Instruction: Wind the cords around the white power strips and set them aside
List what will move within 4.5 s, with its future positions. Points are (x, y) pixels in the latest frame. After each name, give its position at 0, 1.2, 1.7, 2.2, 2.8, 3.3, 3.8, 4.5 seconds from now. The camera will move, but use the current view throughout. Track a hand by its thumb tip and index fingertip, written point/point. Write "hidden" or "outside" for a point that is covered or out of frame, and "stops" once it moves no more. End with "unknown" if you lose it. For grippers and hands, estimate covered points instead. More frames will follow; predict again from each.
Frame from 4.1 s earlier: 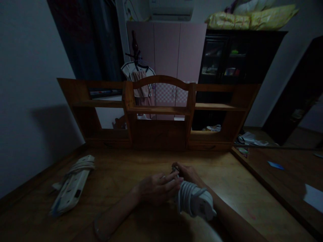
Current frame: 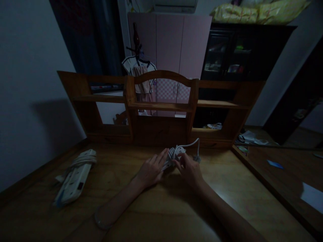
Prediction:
white power strip with cord: (169, 160) (167, 159) (154, 148) (179, 177) (174, 166) (161, 152) (173, 162) (164, 156)
left hand: (163, 170)/(170, 152) (166, 168)/(168, 150) (158, 155)/(151, 140) (169, 186)/(181, 169) (166, 178)/(175, 158) (162, 160)/(157, 143) (167, 176)/(171, 155) (164, 165)/(163, 146)
right hand: (176, 162)/(178, 159) (197, 149)/(195, 147) (185, 154)/(182, 154) (191, 150)/(180, 152) (192, 150)/(190, 147) (192, 150)/(187, 151) (179, 163)/(176, 161) (194, 149)/(194, 142)

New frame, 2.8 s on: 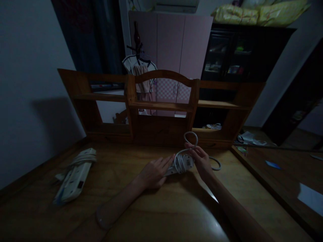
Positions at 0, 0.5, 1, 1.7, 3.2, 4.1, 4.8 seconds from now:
white power strip with cord: (175, 165) (161, 151) (173, 161) (164, 155) (156, 148) (176, 166) (162, 153)
left hand: (166, 177)/(175, 157) (162, 160)/(158, 142) (167, 175)/(171, 154) (164, 164)/(164, 145) (159, 155)/(152, 141) (169, 179)/(179, 165) (163, 160)/(160, 143)
right hand: (193, 150)/(191, 147) (192, 149)/(187, 150) (179, 162)/(176, 161) (195, 149)/(195, 142) (189, 153)/(190, 152) (188, 150)/(180, 155) (205, 145)/(196, 144)

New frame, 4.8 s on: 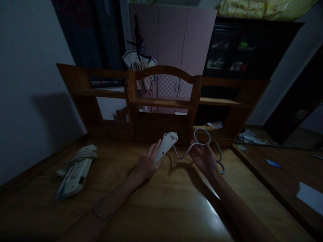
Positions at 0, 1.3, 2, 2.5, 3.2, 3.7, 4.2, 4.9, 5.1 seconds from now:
white power strip with cord: (163, 150) (156, 156) (164, 197) (166, 181) (165, 186) (163, 185) (158, 169) (152, 149) (155, 151)
left hand: (163, 157)/(161, 140) (154, 147)/(164, 149) (164, 203)/(179, 193) (172, 189)/(177, 173) (174, 174)/(182, 174) (174, 169)/(180, 175) (163, 150)/(168, 152) (159, 148)/(156, 142) (161, 151)/(158, 141)
right hand: (206, 143)/(197, 141) (179, 161)/(176, 156) (175, 164)/(174, 149) (186, 156)/(183, 155) (182, 163)/(176, 155) (182, 163)/(177, 156) unknown

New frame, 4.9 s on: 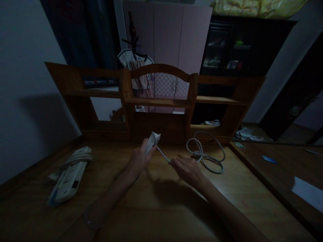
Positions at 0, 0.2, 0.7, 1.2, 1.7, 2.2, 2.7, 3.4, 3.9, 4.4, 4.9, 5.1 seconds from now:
white power strip with cord: (148, 149) (152, 152) (156, 162) (160, 166) (171, 179) (155, 163) (160, 175) (161, 178) (158, 176) (157, 174) (151, 162) (152, 163)
left hand: (156, 148)/(153, 142) (158, 151)/(154, 141) (165, 163)/(165, 150) (168, 171)/(171, 159) (179, 189)/(182, 168) (160, 150)/(162, 150) (168, 158)/(172, 160) (172, 163)/(176, 160) (166, 157)/(170, 162) (164, 155)/(169, 158) (157, 146)/(159, 151) (159, 147)/(159, 148)
right hand: (173, 165)/(174, 166) (174, 164)/(175, 164) (175, 166)/(176, 165) (172, 172)/(172, 171) (184, 163)/(182, 164) (176, 159)/(173, 159) (185, 151)/(179, 145) (177, 160)/(174, 148) (204, 177)/(200, 157) unknown

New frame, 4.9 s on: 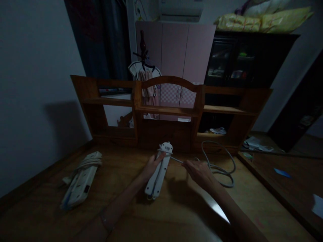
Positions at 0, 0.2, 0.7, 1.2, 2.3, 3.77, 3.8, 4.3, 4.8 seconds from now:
white power strip with cord: (159, 170) (160, 171) (162, 165) (168, 175) (171, 176) (168, 179) (169, 180) (181, 194) (173, 178)
left hand: (166, 154)/(167, 159) (168, 155)/(167, 156) (168, 167)/(166, 151) (181, 180)/(176, 169) (183, 182)/(177, 171) (178, 187)/(179, 176) (179, 189)/(179, 177) (188, 201)/(187, 187) (182, 188)/(179, 168)
right hand: (185, 167)/(187, 169) (185, 166)/(188, 169) (179, 179)/(180, 181) (187, 177)/(193, 176) (183, 171)/(187, 179) (186, 178)/(192, 175) (186, 178)/(193, 176) (184, 174)/(193, 181) unknown

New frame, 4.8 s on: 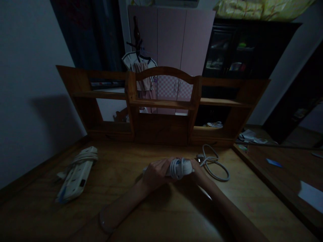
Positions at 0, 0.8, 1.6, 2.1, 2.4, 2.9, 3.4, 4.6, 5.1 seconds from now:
white power strip with cord: (169, 170) (162, 162) (168, 166) (166, 156) (161, 153) (160, 153) (155, 154) (173, 168) (157, 145)
left hand: (177, 179)/(175, 160) (168, 164)/(166, 150) (173, 177)/(174, 153) (169, 166)/(168, 147) (163, 161)/(161, 143) (154, 161)/(160, 142) (148, 159)/(161, 144) (167, 169)/(179, 164) (153, 155)/(153, 136)

